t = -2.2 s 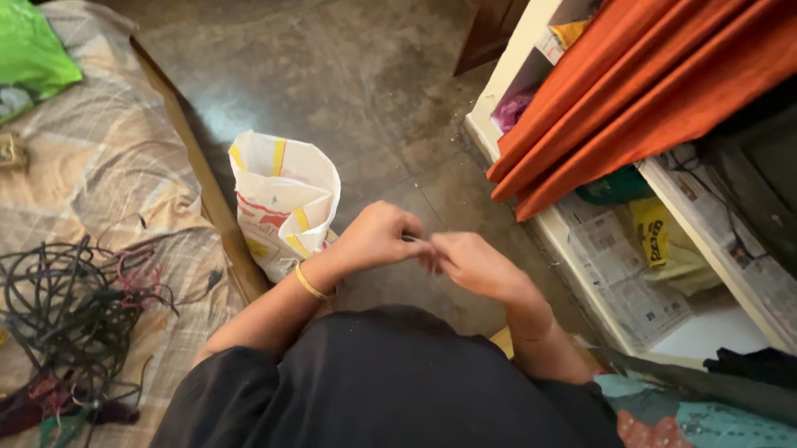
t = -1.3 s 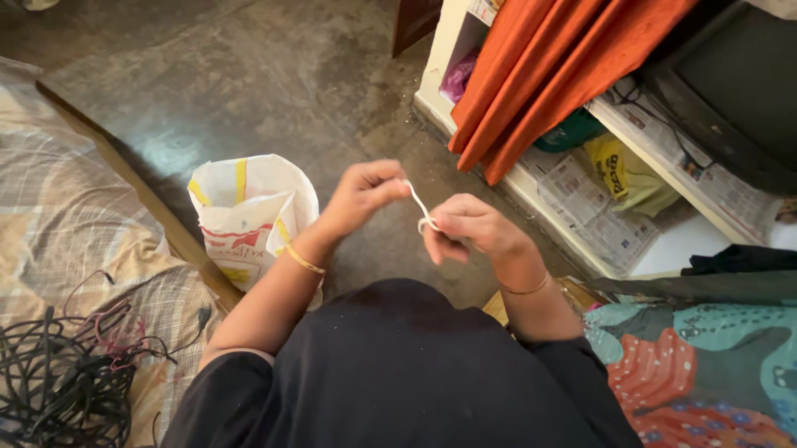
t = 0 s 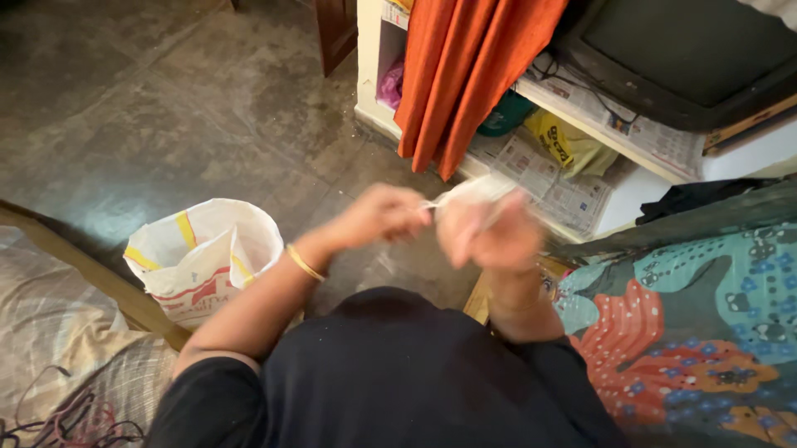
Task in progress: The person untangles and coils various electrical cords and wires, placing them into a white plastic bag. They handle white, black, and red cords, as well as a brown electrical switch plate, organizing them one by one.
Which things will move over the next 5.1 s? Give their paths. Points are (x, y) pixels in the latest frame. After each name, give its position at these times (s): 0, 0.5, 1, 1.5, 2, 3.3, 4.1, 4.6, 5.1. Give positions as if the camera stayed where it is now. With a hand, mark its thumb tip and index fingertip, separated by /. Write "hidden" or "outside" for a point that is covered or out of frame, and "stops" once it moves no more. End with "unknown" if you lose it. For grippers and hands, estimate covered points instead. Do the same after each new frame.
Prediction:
white cord: (476, 193) (453, 199) (418, 209) (418, 225) (417, 199) (408, 227) (399, 222) (391, 219) (399, 187)
left hand: (424, 215)/(426, 221) (421, 204)/(418, 215) (405, 180)/(404, 188) (390, 178)/(387, 182) (388, 198)/(392, 184) (394, 204)/(394, 209) (425, 244)/(414, 213) (407, 220)/(388, 195) (413, 215)/(390, 181)
right hand: (509, 201)/(476, 218) (492, 181)/(446, 217) (443, 181)/(420, 229) (440, 208)/(419, 234) (411, 189)/(409, 221) (451, 215)/(403, 242) (420, 209)/(403, 239) (418, 208)/(411, 215) (401, 200)/(412, 179)

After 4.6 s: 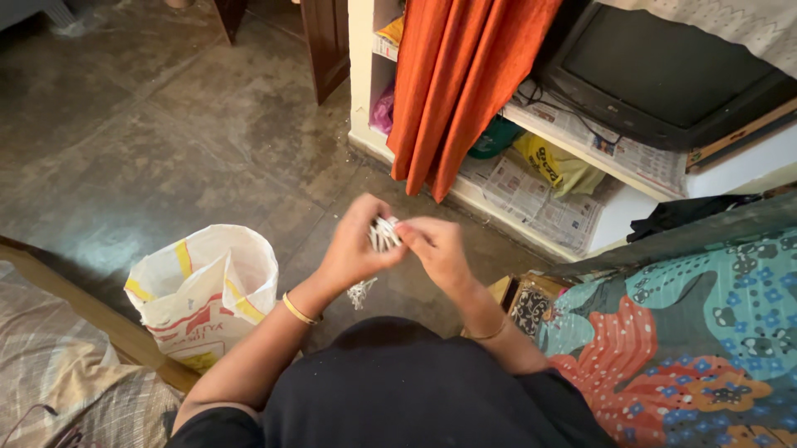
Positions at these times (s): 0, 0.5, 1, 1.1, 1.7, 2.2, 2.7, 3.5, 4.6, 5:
white cord: (384, 234) (390, 203) (494, 138) (467, 150) (477, 137) (532, 127) (505, 175) (522, 134) (440, 102) (411, 225)
left hand: (399, 234)/(379, 211) (404, 229)/(381, 197) (411, 257)/(407, 261) (401, 248)/(396, 250) (402, 237)/(399, 250) (413, 254)/(399, 260) (414, 262)/(409, 262) (380, 210)/(380, 194) (428, 237)/(430, 238) (382, 184)/(384, 192)
right hand: (410, 223)/(403, 230) (393, 216)/(402, 195) (503, 131)/(487, 136) (463, 146)/(475, 149) (470, 144)/(483, 152) (525, 127)/(522, 133) (471, 173)/(467, 178) (519, 125)/(516, 105) (445, 101)/(437, 93) (411, 217)/(417, 208)

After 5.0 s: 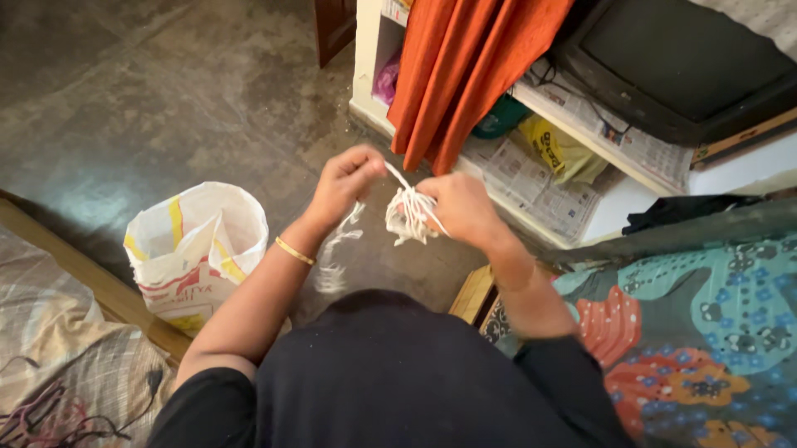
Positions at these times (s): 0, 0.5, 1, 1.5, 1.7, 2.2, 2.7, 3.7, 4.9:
white cord: (411, 213) (410, 201) (459, 160) (502, 143) (410, 269) (541, 99) (571, 126) (438, 199) (455, 143)
left hand: (384, 169)/(386, 177) (382, 185)/(379, 193) (387, 185)/(389, 169) (374, 207)/(365, 221) (323, 158)/(321, 180) (386, 253)/(391, 252) (407, 242)/(400, 240) (355, 180)/(353, 173) (302, 176)/(296, 178)
right hand: (412, 205)/(419, 196) (421, 192)/(431, 187) (463, 141)/(453, 143) (521, 136)/(524, 138) (430, 247)/(431, 243) (536, 112)/(545, 112) (519, 134)/(518, 132) (443, 184)/(448, 185) (470, 131)/(481, 134)

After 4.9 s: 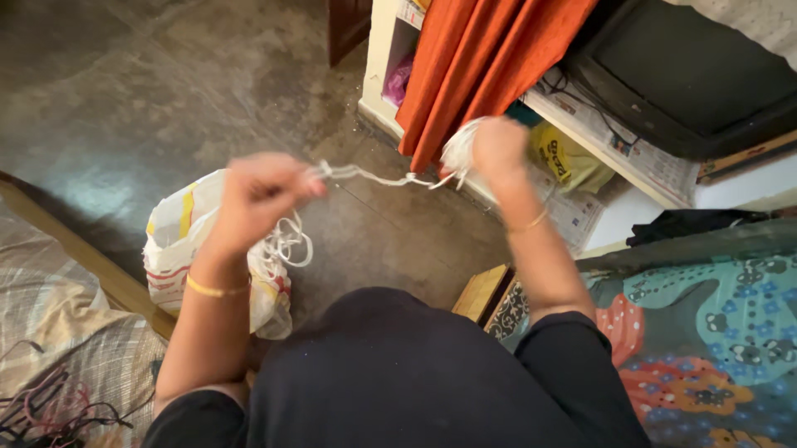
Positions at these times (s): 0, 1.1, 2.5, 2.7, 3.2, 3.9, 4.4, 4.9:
white cord: (462, 152) (406, 196) (555, 55) (563, 46) (389, 230) (419, 150) (501, 58) (553, 81)
left hand: (306, 184)/(300, 185) (349, 183)/(336, 160) (323, 175)/(367, 196) (309, 221)/(311, 233) (238, 119)/(249, 117) (324, 170)/(325, 149) (331, 184)/(323, 194) (118, 137)/(113, 159)
right hand: (477, 139)/(488, 142) (405, 181)/(404, 165) (555, 41)/(536, 55) (574, 27)/(563, 37) (397, 192)/(394, 190) (433, 137)/(415, 126) (497, 55)/(490, 59) (554, 67)/(539, 69)

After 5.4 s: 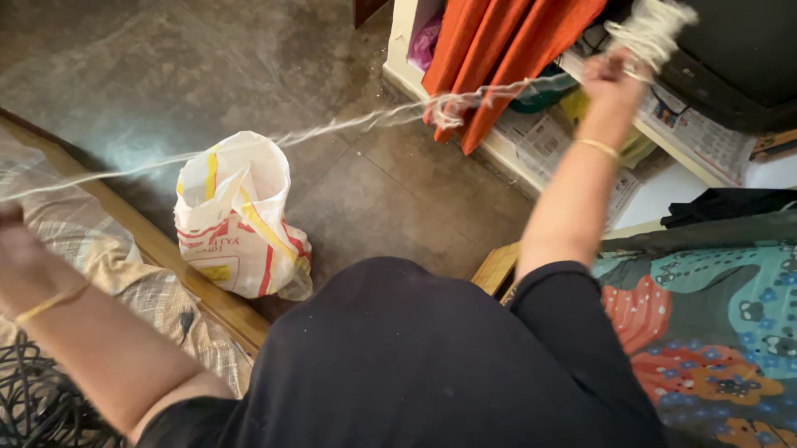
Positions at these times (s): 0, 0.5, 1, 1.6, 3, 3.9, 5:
white cord: (650, 35) (472, 80) (473, 71) (506, 80) (405, 209) (389, 195) (102, 240)
left hand: outside (191, 255)/(178, 241) (400, 195)/(397, 199) (405, 199)/(407, 210) (346, 127)/(352, 122) (369, 175)/(371, 164) (158, 242)/(146, 245)
right hand: (648, 34)/(623, 46) (465, 89)/(446, 78) (464, 68)/(478, 76) (475, 104)/(467, 109) (428, 188)/(432, 183) (400, 196)/(391, 182) (214, 251)/(207, 246)

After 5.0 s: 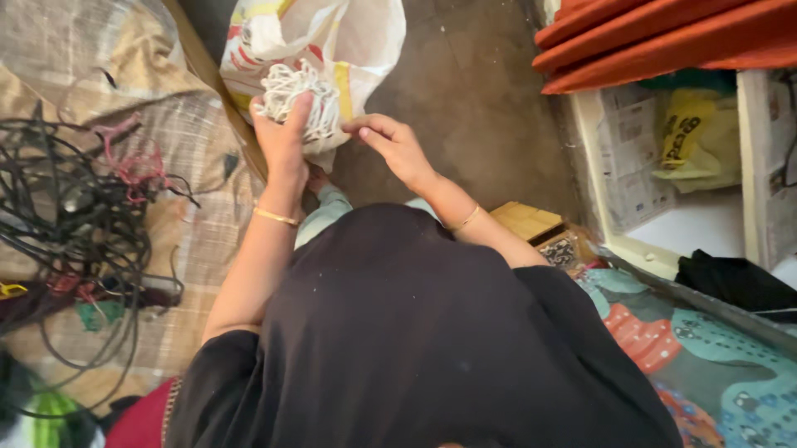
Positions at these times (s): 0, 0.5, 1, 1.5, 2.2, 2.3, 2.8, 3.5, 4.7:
white cord: (300, 100) (275, 38) (269, 61) (231, 41) (231, 41) (231, 41) hidden hidden hidden
white plastic bag with yellow handles: (318, 52) (312, 49) (269, 63) (297, 72) (290, 69) (287, 67) (247, 37) (294, 71) (310, 64)
tangle of thin red and black wires: (135, 168) (135, 168) (135, 168) (135, 168) (135, 168) (175, 153) (234, 70) (169, 168) (289, 91)
left hand: (307, 98)/(282, 88) (298, 77)/(271, 72) (294, 89)/(259, 74) (309, 111)/(300, 94) (97, 93)/(102, 98) (78, 79)/(85, 100) (143, 2)/(149, 4) (198, 118)/(172, 95) (215, 50)/(231, 62)
right hand: (360, 137)/(349, 123) (319, 101)/(334, 67) (332, 137)/(301, 131) (327, 122)/(318, 117) (272, 135)/(265, 125) (264, 127)/(253, 109) outside (312, 77)/(310, 74) (314, 95)/(312, 74)

